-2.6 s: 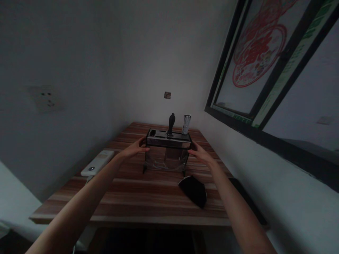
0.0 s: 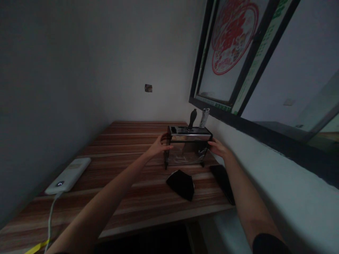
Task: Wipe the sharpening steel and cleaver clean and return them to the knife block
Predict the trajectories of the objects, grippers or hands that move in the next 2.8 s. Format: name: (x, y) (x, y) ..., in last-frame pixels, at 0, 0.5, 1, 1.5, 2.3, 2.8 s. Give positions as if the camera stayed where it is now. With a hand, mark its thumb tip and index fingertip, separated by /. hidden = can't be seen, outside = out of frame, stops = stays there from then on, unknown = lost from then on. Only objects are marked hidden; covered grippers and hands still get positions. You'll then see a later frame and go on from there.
black cloth: (181, 184) (181, 184) (184, 185) (192, 184) stops
left hand: (173, 147)/(170, 134) (162, 144)/(161, 136) (174, 187)/(179, 182) (182, 190)/(189, 190) (181, 192)/(187, 187) (147, 159)/(151, 158)
right hand: (207, 143)/(204, 138) (212, 144)/(210, 140) (192, 184)/(195, 187) (200, 179)/(199, 179) (200, 174)/(198, 175) (142, 159)/(140, 167)

